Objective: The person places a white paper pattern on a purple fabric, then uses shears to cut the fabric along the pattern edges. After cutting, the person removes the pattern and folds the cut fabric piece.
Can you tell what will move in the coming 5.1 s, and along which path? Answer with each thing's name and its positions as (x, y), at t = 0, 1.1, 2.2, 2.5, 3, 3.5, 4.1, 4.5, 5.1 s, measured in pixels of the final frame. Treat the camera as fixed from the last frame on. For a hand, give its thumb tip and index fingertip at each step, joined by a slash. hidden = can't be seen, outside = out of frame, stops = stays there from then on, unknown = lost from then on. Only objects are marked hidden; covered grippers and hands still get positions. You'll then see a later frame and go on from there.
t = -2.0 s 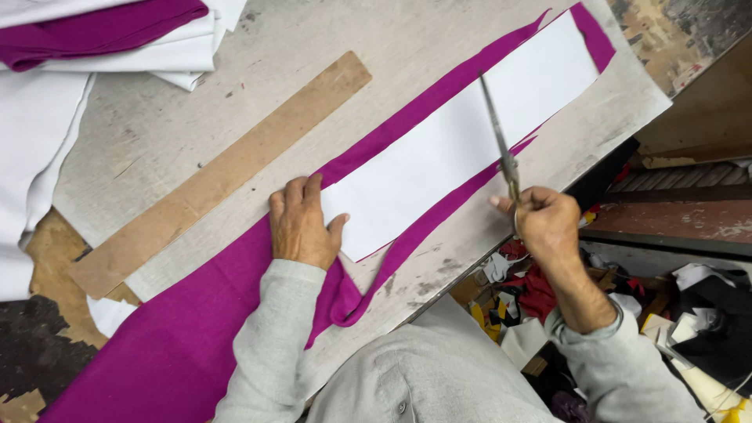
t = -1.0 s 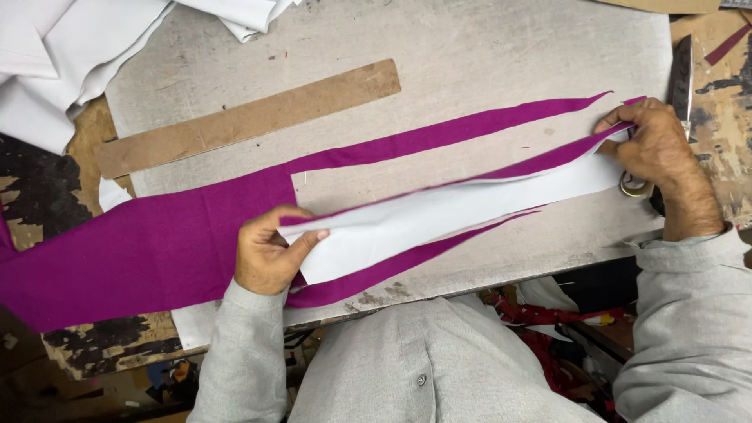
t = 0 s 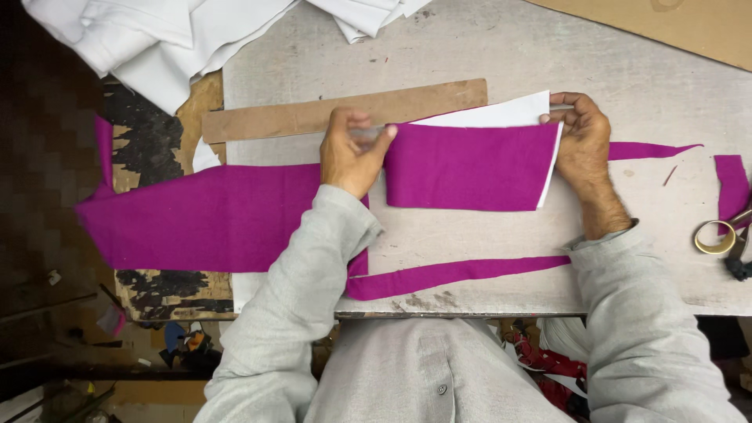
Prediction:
white pattern with matching purple fabric piece: (470, 162) outside stops
large purple fabric remnant: (206, 221) (206, 221) (239, 219) (234, 219) (373, 191) (376, 196) (414, 205) (399, 171) outside
long purple fabric strip: (646, 150) (646, 150) (560, 92) (553, 69) stops
left hand: (405, 136)/(381, 121) (222, 39)/(192, 42) (366, 272)/(369, 253) (382, 263)/(344, 226) (250, 248)/(198, 229) (240, 233)/(193, 219) (383, 224)/(369, 200) (386, 207)/(388, 193) outside
right hand: (543, 112)/(546, 96) (580, 100)/(568, 108) (522, 125)/(555, 51) (366, 230)/(357, 229) (585, 163)/(580, 147) (559, 199)/(554, 160) (516, 205)/(533, 190) (405, 254)/(404, 232) (456, 216)/(478, 180)

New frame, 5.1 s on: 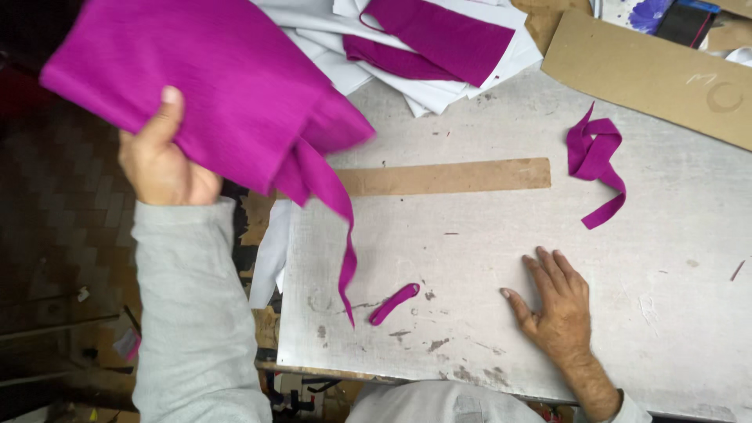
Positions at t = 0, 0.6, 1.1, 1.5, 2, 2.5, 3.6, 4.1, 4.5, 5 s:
white pattern with matching purple fabric piece: (441, 35) (441, 35) outside (446, 18) outside (680, 111) hidden hidden hidden hidden
large purple fabric remnant: (206, 88) (221, 101) stops
stack of white and purple fabric pieces: (411, 65) (411, 65) outside (392, 1) outside (561, 136) (582, 133) stops
large white fabric panel: hidden hidden hidden hidden hidden (525, 212) (457, 306) (472, 283) (465, 214) (438, 229)
left hand: (168, 93)/(152, 63) (283, 128)/(239, 134) (395, 37)/(396, 29) (386, 1)/(400, 5) outside/(367, 4) (433, 161)/(436, 155) (348, 303)/(402, 292) (381, 355)/(381, 338) (200, 198)/(198, 160) (385, 227)/(363, 192)
right hand: (505, 292)/(529, 259) (395, 109)/(424, 21) (412, 8)/outside (394, 49)/outside outside (626, 178)/(617, 158) (503, 280)/(516, 236) (573, 208)/(581, 186) unknown

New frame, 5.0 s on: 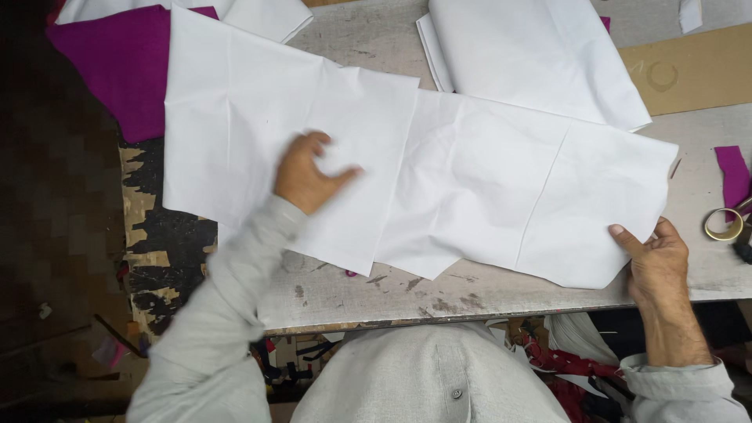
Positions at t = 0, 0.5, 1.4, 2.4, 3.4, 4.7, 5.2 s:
stack of white and purple fabric pieces: (529, 59) (529, 59) (529, 59) (538, 16) (525, 28) (391, 112) (488, 201)
large white fabric panel: (405, 170) (413, 167) (467, 153) (425, 188) stops
left hand: (350, 169)/(321, 136) (387, 188)/(379, 172) (454, 183)/(446, 162) (554, 89)/(531, 42) (552, 90)/(523, 40) (600, 142)/(512, 96) (556, 297)/(515, 266)
right hand: (616, 228)/(630, 212) (620, 227)/(627, 210) (654, 216)/(671, 204) (589, 9)/outside (554, 23)/(553, 3) unknown

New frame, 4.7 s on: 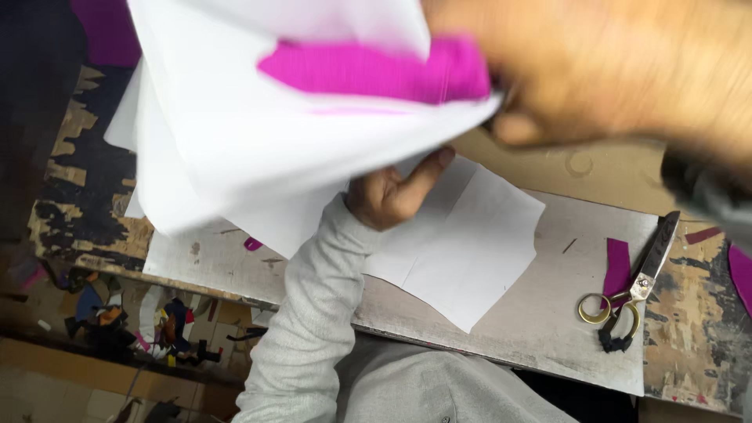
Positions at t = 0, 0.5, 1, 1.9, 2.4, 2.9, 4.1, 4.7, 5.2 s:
white pattern with matching purple fabric piece: hidden (397, 112) (397, 112) (397, 112) (388, 138) (406, 150) hidden hidden hidden
stack of white and purple fabric pieces: (305, 106) (397, 232) (393, 223) (405, 232) (410, 240) (427, 237) (422, 214) (417, 220) (417, 220)
large white fabric panel: (435, 229) (435, 229) (435, 229) (435, 229) (435, 229) (435, 229) (279, 150) (281, 159) (283, 153)
left hand: (431, 174)/(352, 104) (397, 320)/(383, 285) (387, 305)/(373, 290) (389, 317)/(389, 307) (404, 340)/(406, 333) (404, 226)/(374, 189) (479, 317)/(437, 227) (456, 290)/(452, 269) (447, 300)/(445, 299)

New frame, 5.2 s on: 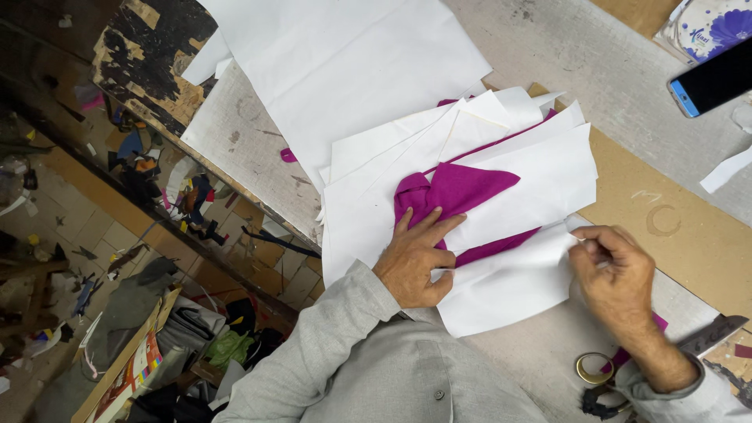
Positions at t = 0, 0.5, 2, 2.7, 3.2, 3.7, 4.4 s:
stack of white and purple fabric pieces: (452, 194) (467, 186) (446, 153) (421, 102) (389, 48) outside outside
large white fabric panel: (353, 71) (354, 49) (361, 72) (329, 32) outside outside outside
left hand: (445, 280)/(443, 278) (451, 274)/(455, 267) (444, 214)/(411, 172) (403, 125)/(373, 107) (368, 79)/(347, 57) (302, 13)/(300, 5) outside
right hand: (572, 249)/(580, 233) (588, 246)/(601, 236) (467, 203)/(455, 144) (413, 130)/(405, 88) (377, 62)/(381, 25) (336, 56)/outside outside

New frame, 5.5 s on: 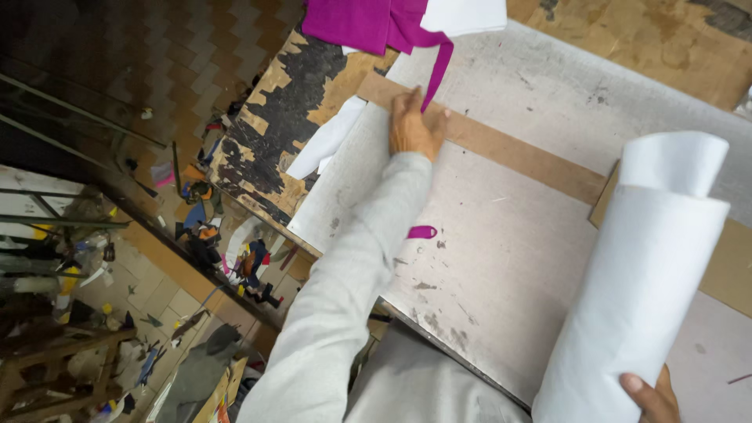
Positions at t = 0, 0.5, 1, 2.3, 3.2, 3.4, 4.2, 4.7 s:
small looped purple fabric scrap: (421, 233) (422, 238) (424, 244) (669, 363) (669, 363) (669, 363) (669, 363) hidden
stack of white and purple fabric pieces: (635, 288) (694, 318) (691, 352) outside outside outside (746, 391) (499, 251)
large white fabric panel: (635, 288) (694, 318) (691, 352) outside outside outside (746, 391) (499, 251)
narrow white fabric strip: hidden hidden hidden outside outside outside (572, 247) (547, 255)
left hand: (457, 114)/(428, 86) (452, 100)/(434, 86) (409, 245)/(408, 214) outside (746, 256)/(725, 238) outside (456, 248)/(461, 245) (409, 244)/(416, 241)
right hand: (619, 369)/(630, 328) (666, 389)/(680, 349) (698, 406)/(701, 365) outside outside outside outside/(708, 415) (497, 267)/(515, 254)

